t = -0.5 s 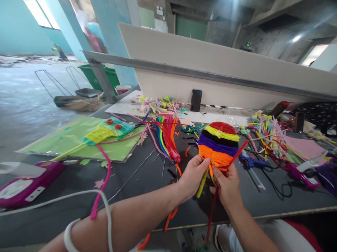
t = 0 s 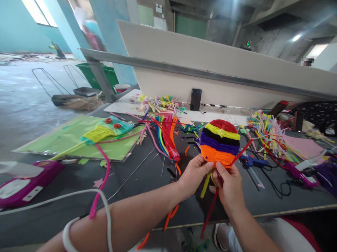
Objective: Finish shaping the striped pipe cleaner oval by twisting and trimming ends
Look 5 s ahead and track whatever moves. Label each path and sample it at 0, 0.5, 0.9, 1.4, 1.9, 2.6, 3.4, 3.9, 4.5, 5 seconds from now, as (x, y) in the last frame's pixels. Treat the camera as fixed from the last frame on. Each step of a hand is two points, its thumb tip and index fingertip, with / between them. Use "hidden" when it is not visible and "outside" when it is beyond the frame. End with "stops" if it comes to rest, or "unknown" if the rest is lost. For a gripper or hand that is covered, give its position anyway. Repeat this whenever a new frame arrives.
red pipe cleaner: (217, 189) (224, 190) (226, 190) (227, 192) (230, 191) (233, 191) (236, 189) stops
left hand: (216, 164)/(217, 162) (218, 168)/(220, 167) (218, 169)/(219, 163) (219, 170)/(220, 166) (218, 168)/(219, 162) (221, 174)/(222, 169) (219, 170)/(223, 167) (220, 171)/(222, 170) (223, 173)/(224, 171) (219, 169)/(221, 166)
right hand: (219, 163)/(219, 164) (223, 165)/(224, 164) (224, 167)/(224, 167) (220, 169)/(220, 168) (223, 165)/(223, 163) (225, 167)/(225, 164) (230, 165)/(230, 162) (231, 166)/(231, 163) (230, 167)/(231, 168) (234, 163)/(231, 162)

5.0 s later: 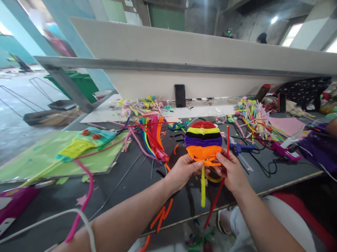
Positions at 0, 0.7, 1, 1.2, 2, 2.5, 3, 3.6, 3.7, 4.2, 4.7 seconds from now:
striped pipe cleaner oval: (203, 142) (199, 141) (192, 135) (190, 133) (182, 130) (183, 133) (181, 132) (183, 132) (183, 133) (189, 135) (192, 138)
red pipe cleaner: (224, 178) (233, 179) (226, 174) (221, 156) stops
red and yellow scissors: (213, 174) (213, 174) (213, 174) (213, 174) (210, 168) (211, 168) (224, 155) (246, 184) (243, 180) (227, 176) (227, 174)
left hand: (203, 163)/(206, 159) (193, 152)/(195, 153) (188, 149)/(190, 149) (185, 147)/(187, 147) (179, 142)/(179, 144) (177, 141)/(181, 145) (175, 141)/(180, 144) (181, 145)/(184, 146) (181, 145)/(184, 146) (186, 148)/(189, 149) (186, 147)/(192, 152)
right hand: (218, 154)/(216, 153) (224, 150)/(220, 146) (213, 146)/(210, 141) (232, 149)/(227, 143) (217, 161)/(214, 161) (208, 166)/(204, 155) (223, 151)/(222, 149) (241, 188)/(239, 170) (241, 188)/(239, 172) (226, 182)/(225, 171) (224, 179)/(226, 170)

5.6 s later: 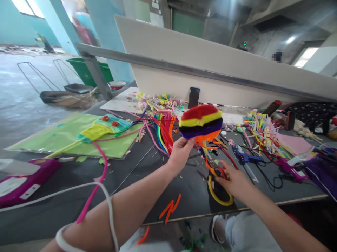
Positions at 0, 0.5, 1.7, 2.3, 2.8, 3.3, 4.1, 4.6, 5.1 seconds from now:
striped pipe cleaner oval: (201, 124) (209, 134) (235, 138) (236, 170) (226, 184) (222, 185) (218, 194) (221, 195) (221, 196)
red and yellow scissors: (218, 178) (266, 223) stops
left hand: (194, 139)/(196, 141) (199, 144)/(202, 147) (215, 152)/(214, 156) (217, 155)/(214, 152) (222, 167)/(225, 169) (216, 162)/(224, 149) (216, 161)/(212, 168) (218, 166)/(211, 174) (216, 169)/(211, 176)
right hand: (218, 177)/(217, 163) (231, 151)/(227, 150) (215, 155)/(218, 153) (273, 163)/(261, 156) (240, 168)/(234, 159) (233, 165)/(226, 162) (225, 175)/(218, 166) (227, 170)/(221, 164) (225, 171)/(222, 168)

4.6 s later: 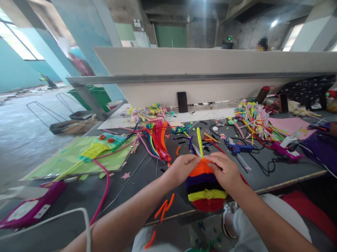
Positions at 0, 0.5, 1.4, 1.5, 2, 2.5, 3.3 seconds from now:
striped pipe cleaner oval: (206, 186) (207, 188) (206, 189) (207, 189) (209, 190) (208, 189) (193, 170)
left hand: (201, 160)/(196, 169) (200, 164)/(198, 171) (207, 164)/(201, 170) (208, 165)/(202, 170) (209, 167)/(204, 171) (208, 166)/(205, 170) (189, 150)/(189, 151)
right hand: (211, 163)/(204, 158) (208, 164)/(207, 162) (211, 164)/(206, 166) (210, 165)/(206, 166) (215, 159)/(211, 163) (211, 162)/(210, 168) (248, 148)/(247, 148)

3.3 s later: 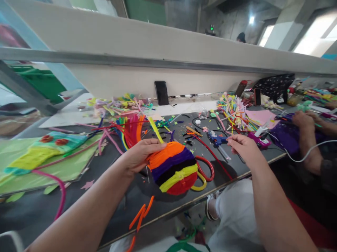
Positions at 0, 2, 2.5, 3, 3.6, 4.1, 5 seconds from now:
striped pipe cleaner oval: (173, 168) (98, 140) (131, 144) (140, 153) (152, 170) (168, 186) (169, 191)
long orange pipe cleaner: hidden hidden hidden hidden (192, 172) (197, 184) (190, 162)
left hand: (167, 147)/(168, 148) (71, 125)/(79, 117) (116, 133)/(121, 129) (126, 139)/(130, 137) (148, 151)/(152, 151) (165, 167)/(163, 172) unknown

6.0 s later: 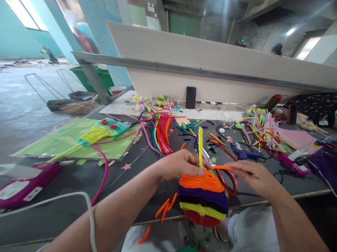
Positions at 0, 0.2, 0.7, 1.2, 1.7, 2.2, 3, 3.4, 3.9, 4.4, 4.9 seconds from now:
striped pipe cleaner oval: (203, 197) (203, 197) (203, 201) (203, 201) (203, 203) (199, 196) (195, 193) (196, 198) (196, 197) (195, 198) (197, 201)
long orange pipe cleaner: (227, 168) (227, 170) (224, 173) (223, 175) (216, 178) (215, 171) (234, 180) (234, 176) (243, 180) (244, 184) (206, 173)
left hand: (205, 175)/(204, 176) (205, 175)/(204, 178) (206, 177)/(206, 180) (206, 178)/(207, 181) (207, 179)/(207, 182) (206, 173)/(206, 174) (204, 166)/(193, 167) (205, 171)/(195, 172) (204, 172)/(201, 174) (205, 172)/(194, 172) (203, 173)/(193, 171)
right hand: (234, 170)/(225, 168) (234, 171)/(225, 169) (229, 173)/(221, 174) (225, 176)/(220, 178) (216, 178)/(215, 182) (209, 172)/(210, 167) (201, 169)/(201, 170) (206, 173)/(206, 171) (206, 176)/(207, 175) (206, 176)/(206, 171) (207, 172)/(204, 175)

